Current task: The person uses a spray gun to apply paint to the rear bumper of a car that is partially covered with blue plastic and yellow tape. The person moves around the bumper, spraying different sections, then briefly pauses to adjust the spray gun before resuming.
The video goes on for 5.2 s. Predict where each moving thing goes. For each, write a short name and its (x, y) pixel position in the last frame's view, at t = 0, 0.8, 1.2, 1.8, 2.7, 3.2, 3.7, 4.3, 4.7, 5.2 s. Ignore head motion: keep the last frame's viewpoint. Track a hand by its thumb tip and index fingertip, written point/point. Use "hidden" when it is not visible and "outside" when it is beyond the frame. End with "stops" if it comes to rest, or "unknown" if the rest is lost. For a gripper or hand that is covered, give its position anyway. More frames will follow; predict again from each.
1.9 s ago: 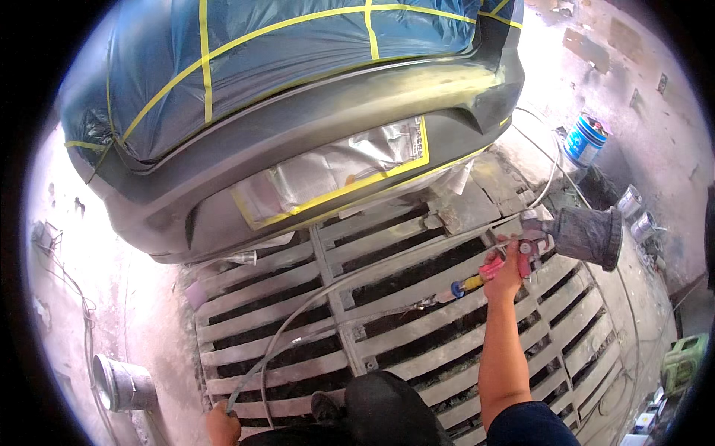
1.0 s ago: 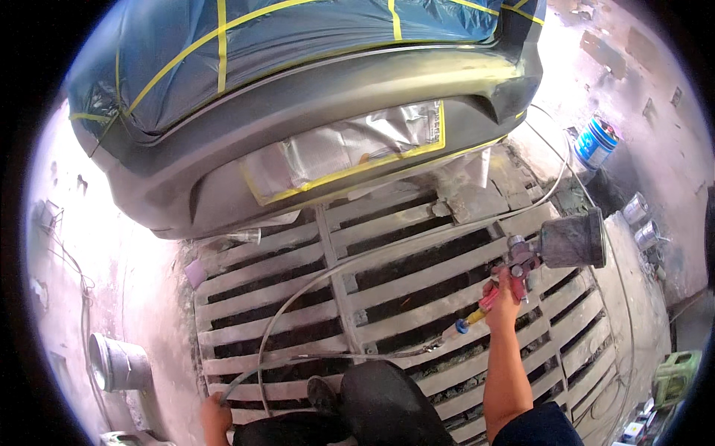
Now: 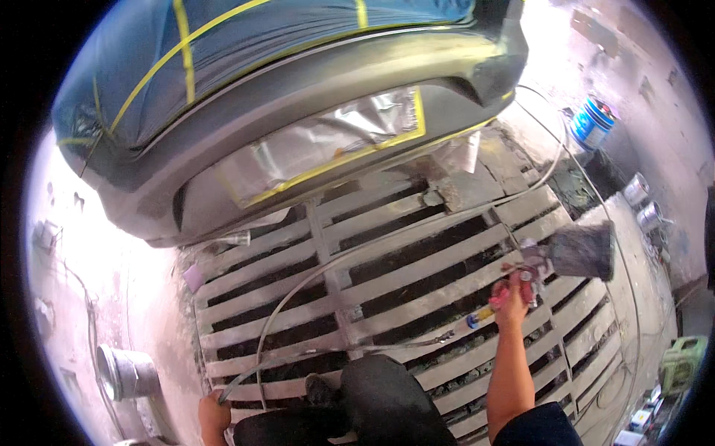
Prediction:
paint spray gun with cup: (545, 259) (560, 206) (516, 209) (528, 200) (587, 197) (541, 175) (627, 136) (622, 85) (615, 95) (625, 74)
gray air hose: (330, 350) (352, 325) (330, 336) (313, 315) (324, 299) (343, 407) (415, 369) (489, 346) (543, 338) (561, 273)
left hand: (225, 403)/(224, 398) (232, 397)/(231, 392) (221, 400)/(219, 395) (211, 411)/(208, 406) (221, 404)/(217, 400) outside outside outside outside outside
right hand: (516, 274)/(509, 269) (534, 219)/(528, 222) (483, 228)/(475, 224) (496, 207)/(484, 207) (550, 204)/(545, 200) (509, 217)/(502, 226) (603, 165)/(593, 180) (619, 111)/(619, 124) (621, 114)/(612, 118) (624, 96)/(628, 107)

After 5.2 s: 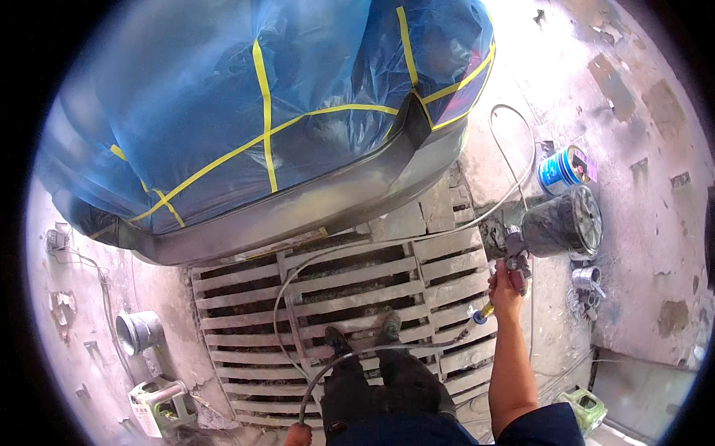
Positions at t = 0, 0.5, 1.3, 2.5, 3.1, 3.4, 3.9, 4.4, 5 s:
paint spray gun with cup: (527, 239) (421, 277) (447, 202) (435, 229) (344, 267) (409, 239) (245, 259) (399, 242) (316, 291)
gray air hose: (363, 350) (347, 364) (326, 349) (307, 360) (311, 379) (319, 383) (274, 396) (293, 392) (281, 390)
left hand: (308, 433)/(306, 434) (303, 420)/(305, 425) (282, 389)/(281, 389) (270, 409)/(271, 412) (291, 443)/(295, 445) (303, 440)/(305, 441) (292, 445)/outside (288, 435)/(289, 437) (273, 438)/(273, 441)
right hand: (494, 266)/(494, 274) (407, 318)/(409, 308) (428, 256)/(441, 248) (402, 269)/(405, 274) (340, 311)/(345, 304) (388, 290)/(393, 284) (249, 309)/(258, 310) (374, 286)/(379, 289) (306, 331)/(306, 329)

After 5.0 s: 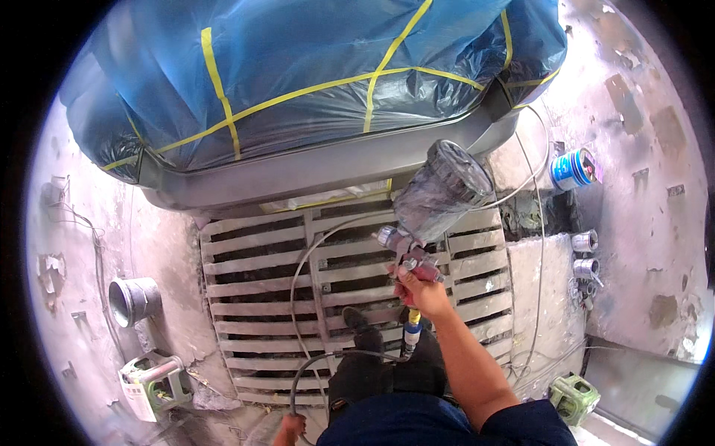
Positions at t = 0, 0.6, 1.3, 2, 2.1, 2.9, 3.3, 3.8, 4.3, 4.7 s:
paint spray gun with cup: (418, 229) (530, 258) (582, 212) (540, 165) (544, 160) (534, 143) (539, 131) (553, 131) (566, 184) (600, 193)
gray air hose: (335, 353) (380, 335) (462, 321) (454, 352) (454, 344) (437, 318) (430, 299) (437, 306) (434, 294) (451, 289)
left hand: (304, 416)/(304, 419) (323, 410)/(327, 413) (407, 433)/(405, 436) (416, 443)/(415, 445) (414, 439)/(413, 440) (360, 388)/(363, 391) (351, 367)/(350, 370) (351, 364)/(350, 366) (350, 360)/(349, 363) (361, 369)/(362, 373)
right hand: (405, 270)/(398, 271) (505, 276)/(500, 271) (562, 227)/(557, 224) (537, 212)/(529, 206) (540, 207)/(533, 200) (533, 187)/(531, 186) (531, 180)/(543, 180) (548, 177)/(554, 175) (546, 220)/(547, 214) (580, 216)/(573, 218)

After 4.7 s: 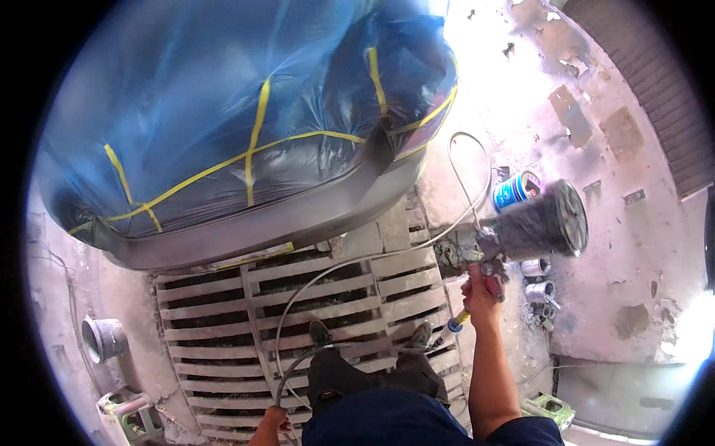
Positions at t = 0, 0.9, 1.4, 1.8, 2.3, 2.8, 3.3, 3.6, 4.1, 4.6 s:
paint spray gun with cup: (500, 239) (501, 221) (497, 238) (462, 260) (463, 244) (404, 263) (434, 241) (403, 255) (418, 250) (448, 225)
gray air hose: (341, 346) (407, 334) (404, 330) (395, 314) (389, 307) (376, 320) (382, 323) (376, 327) (379, 325) (388, 313)
left hand: (284, 410)/(286, 414) (387, 439)/(385, 440) (379, 426)/(372, 429) (374, 392)/(365, 393) (351, 371)/(344, 367) (360, 372)/(354, 370) (356, 377)/(350, 375) (357, 380)/(351, 379) (355, 385)/(349, 383) (349, 385)/(342, 383)
right hand: (471, 270)/(466, 271) (488, 240)/(485, 246) (481, 256)/(477, 256) (447, 268)/(445, 262) (447, 254)/(448, 247) (401, 276)/(398, 269) (420, 261)/(419, 255) (400, 275)/(398, 273) (411, 269)/(406, 267) (437, 238)/(431, 240)

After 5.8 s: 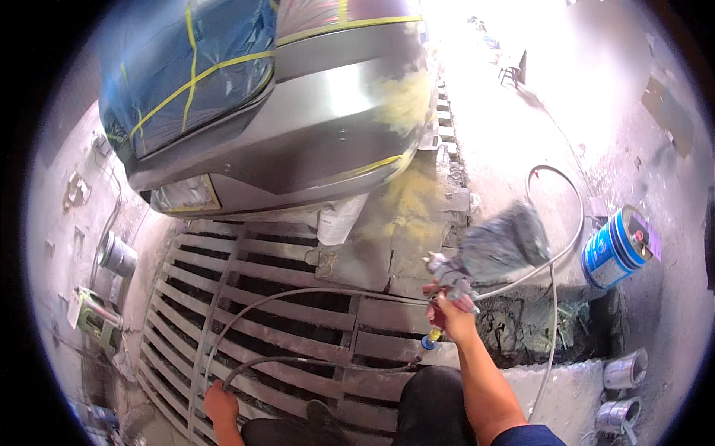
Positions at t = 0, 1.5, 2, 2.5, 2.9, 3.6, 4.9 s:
paint spray gun with cup: (465, 265) (432, 261) (492, 236) (498, 259) (547, 212) (510, 183) (475, 159)
gray air hose: (318, 362) (315, 378) (340, 346) (363, 367) (415, 328) (465, 304) (475, 267)
left hand: (224, 394)/(220, 386) (182, 435)/(176, 426) (199, 416)/(195, 408) (202, 431)/(199, 421) outside outside outside
right hand: (440, 294)/(437, 285) (415, 283)/(406, 293) (467, 254)/(461, 257) (485, 288)/(481, 284) (532, 241)/(529, 236) (512, 209)/(506, 196) (468, 175)/(468, 179)

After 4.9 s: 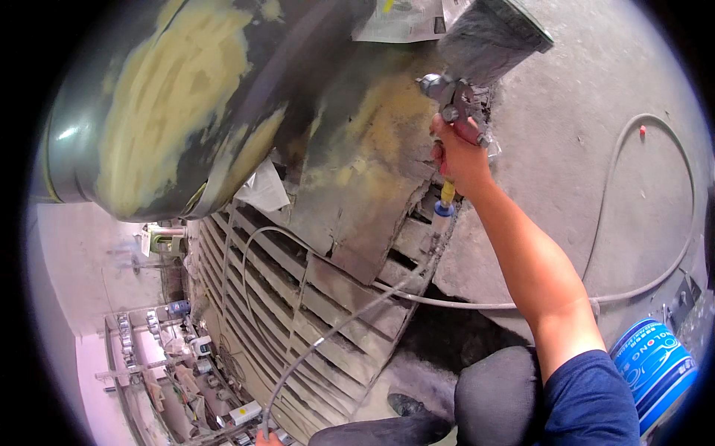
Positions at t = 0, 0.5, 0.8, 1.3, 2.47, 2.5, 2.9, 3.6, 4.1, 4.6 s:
paint spray gun with cup: (464, 84) (370, 141) (483, 42) (446, 134) (501, 57) (492, 59) (399, 151) (386, 185) hidden outside
gray air hose: (330, 334) (344, 364) (349, 313) (376, 343) (337, 342) (335, 344) (346, 369) (329, 381) (372, 355) (452, 389)
left hand: (270, 437)/(269, 434) (269, 443)/(263, 440) (282, 433)/(271, 427) (279, 430)/(278, 434) (292, 422)/(291, 421) (292, 423)/(291, 421) (292, 427)/(291, 426) outside outside outside
right hand: (432, 124)/(439, 130) (374, 184)/(382, 193) (456, 75)/(460, 88) (448, 182)/(450, 187) (476, 128)/(480, 140) (471, 130)/(475, 143) (411, 225)/(410, 223) (383, 254)/(380, 245) outside (530, 23)/(529, 34)

